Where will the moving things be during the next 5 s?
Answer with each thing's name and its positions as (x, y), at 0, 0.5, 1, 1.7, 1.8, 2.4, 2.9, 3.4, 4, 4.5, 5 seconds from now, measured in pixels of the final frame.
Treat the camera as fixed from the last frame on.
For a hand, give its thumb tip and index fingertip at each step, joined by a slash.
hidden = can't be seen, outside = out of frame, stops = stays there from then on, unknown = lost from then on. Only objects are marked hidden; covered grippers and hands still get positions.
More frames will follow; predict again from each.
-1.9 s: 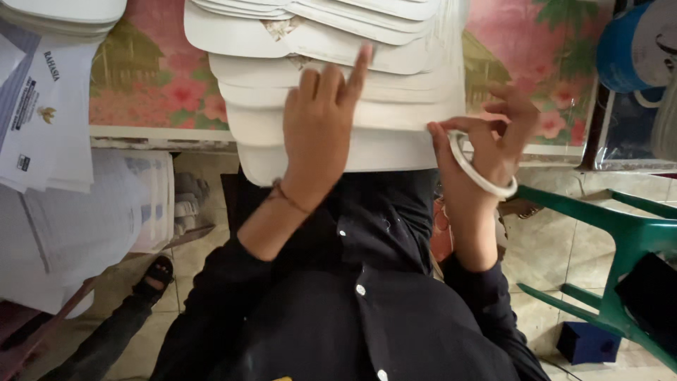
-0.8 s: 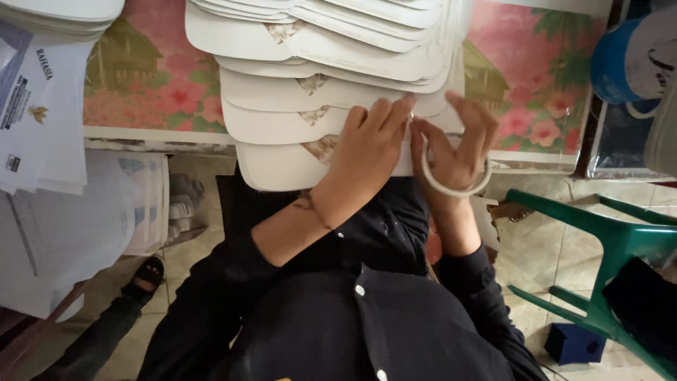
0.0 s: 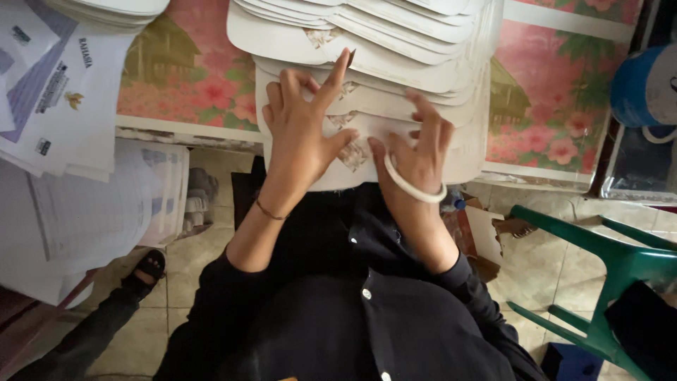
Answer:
white tape roll: (415, 178) (485, 171) (498, 149) (479, 195) (477, 203) (456, 213) (511, 209) (499, 182) (478, 200) (422, 196) (499, 198)
white die-cut card: (365, 159) (382, 162) (378, 88) (363, 98) (363, 98) (363, 98) (363, 98) hidden hidden hidden hidden
white die-cut card: hidden hidden (375, 149) (375, 149) (375, 149) (375, 149) (375, 149) (371, 111) stops
left hand: (355, 130)/(345, 54) (387, 130)/(401, 60) (348, 50)/(406, 7) (409, 129)/(427, 121) (384, 129)/(415, 110) (374, 179)/(380, 105) (426, 184)/(450, 119) (345, 64)/(399, 40) (427, 144)/(439, 122) (355, 150)/(358, 91) (362, 157)/(364, 87)
right hand: (372, 134)/(385, 147) (442, 137)/(454, 145) (457, 102)/(464, 108) (444, 148)/(446, 144) (436, 156)/(438, 152) (414, 175)/(418, 167) (464, 171)/(481, 176) (459, 136)/(467, 140) (440, 154)/(445, 154) (377, 164)/(378, 165) (451, 162)/(463, 167)

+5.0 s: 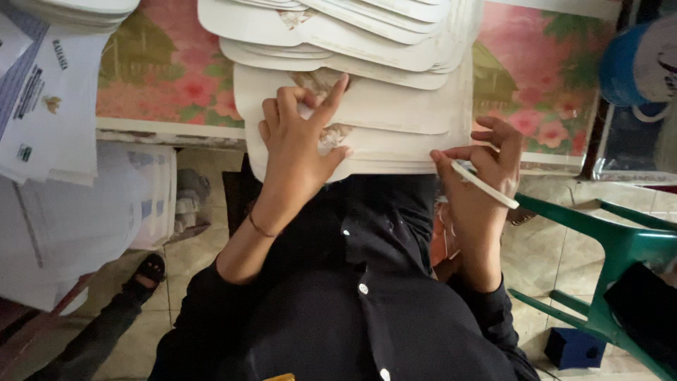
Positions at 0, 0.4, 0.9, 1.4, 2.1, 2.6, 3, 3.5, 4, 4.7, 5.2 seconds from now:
white tape roll: (484, 184) (506, 185) (488, 154) (469, 195) (433, 189) (490, 186) (492, 158) (463, 180) (406, 186) (480, 183) (510, 165)
white die-cut card: (360, 146) (365, 147) (357, 106) (353, 106) (353, 106) (353, 106) hidden hidden hidden hidden hidden
white die-cut card: hidden hidden (356, 149) (356, 149) (356, 149) (356, 149) (357, 107) (355, 111) (355, 111) (355, 111) hidden
white die-cut card: hidden hidden hidden hidden hidden hidden hidden (356, 152) (356, 152) (356, 152) (366, 99)
left hand: (347, 150)/(343, 77) (376, 134)/(430, 94) (375, 105)/(411, 83) (406, 133)/(414, 129) (347, 155)/(345, 82) (430, 170)/(436, 102) (358, 75)/(413, 50) (418, 138)/(421, 136) (336, 155)/(337, 84) (375, 159)/(388, 91) (358, 40)/(414, 30)
right hand: (435, 151)/(447, 155) (446, 140)/(467, 147) (443, 117)/(452, 114) (435, 148)/(438, 143) (386, 152)/(394, 139) (445, 145)/(460, 149) (450, 119)/(458, 122) (426, 138)/(431, 142) (359, 162)/(362, 157) (439, 149)/(451, 150) (464, 113)/(475, 121)

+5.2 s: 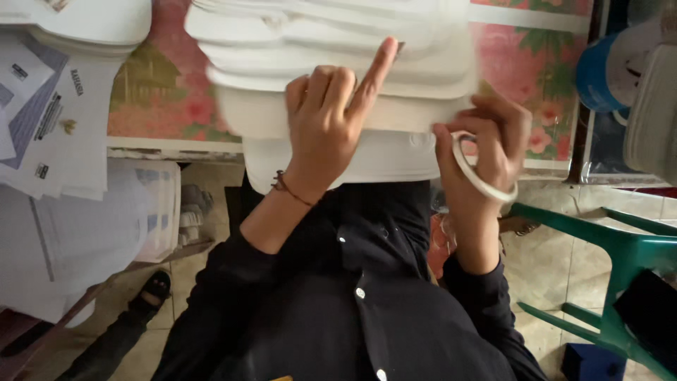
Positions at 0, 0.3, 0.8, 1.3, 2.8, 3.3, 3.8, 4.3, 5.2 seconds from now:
white tape roll: (483, 167) (465, 171) (451, 216) (398, 196) (454, 179) (415, 201) (422, 201) (466, 194) (455, 189)
white die-cut card: (349, 112) (343, 126) (343, 126) (343, 126) hidden hidden hidden hidden hidden
white die-cut card: hidden hidden hidden hidden (343, 159) (343, 159) (343, 159) (351, 162) (344, 129)
left hand: (341, 60)/(386, 49) (380, 155)/(397, 136) (392, 154)/(403, 136) (336, 163)/(327, 97) (391, 143)/(404, 133) (327, 163)/(339, 114) (340, 167)/(314, 97) (413, 170)/(402, 108) (394, 152)/(404, 142)
right hand: (439, 121)/(449, 128) (423, 140)/(427, 137) (412, 175)/(422, 172) (352, 165)/(355, 163) (416, 140)/(421, 142) (366, 174)/(370, 168) (378, 170)/(380, 168) (425, 164)/(434, 171) (415, 151)/(421, 150)

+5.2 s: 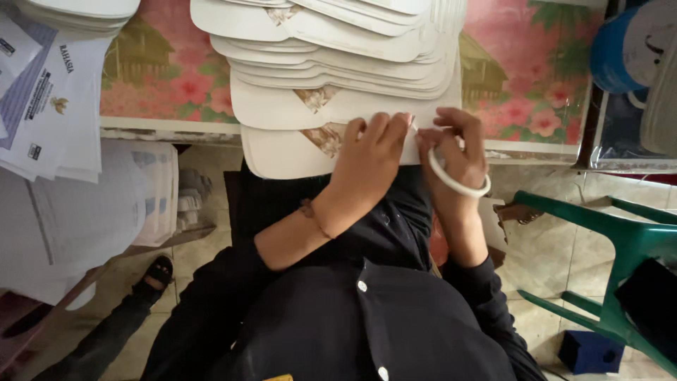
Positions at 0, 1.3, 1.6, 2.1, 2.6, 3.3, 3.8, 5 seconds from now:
white tape roll: (459, 171) (477, 182) (490, 177) (462, 160) (445, 189) (452, 179) (485, 178) (446, 181)
white die-cut card: (344, 150) (344, 150) (361, 132) (343, 111) (340, 108) (340, 108) (340, 108) hidden
white die-cut card: hidden hidden hidden (344, 148) (344, 148) (344, 148) (356, 139) (347, 111)
left hand: (396, 133)/(407, 123) (387, 156)/(401, 87) (331, 110)/(381, 78) (370, 142)/(387, 119) (376, 143)/(403, 114) (339, 153)/(332, 82) (346, 128)/(383, 97) (351, 122)/(379, 85)
right hand: (418, 132)/(424, 131) (428, 150)/(445, 151) (437, 128)/(458, 137) (427, 127)/(430, 124) (405, 147)/(409, 140) (405, 144)/(417, 144) (436, 131)/(449, 140) (403, 148)/(407, 141)

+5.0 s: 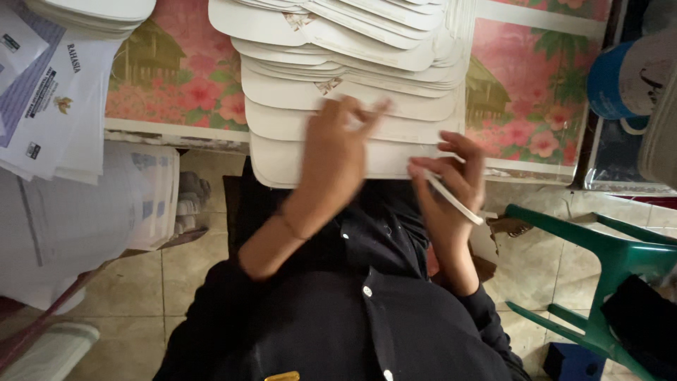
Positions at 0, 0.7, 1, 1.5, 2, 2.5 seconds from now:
white tape roll: (454, 199) (455, 199) (472, 191) (470, 172) (456, 185) (417, 196)
white die-cut card: (360, 161) (360, 161) (360, 161) (357, 118) stops
left hand: (360, 135)/(391, 102) (349, 167)/(345, 95) (371, 163)/(373, 92) (332, 83)/(380, 50) (403, 154)/(410, 144) (336, 166)/(340, 103)
right hand: (412, 164)/(416, 158) (406, 164)/(419, 162) (427, 162)/(442, 161) (433, 133)/(440, 139) (421, 145)/(424, 145) (369, 171)/(375, 165)

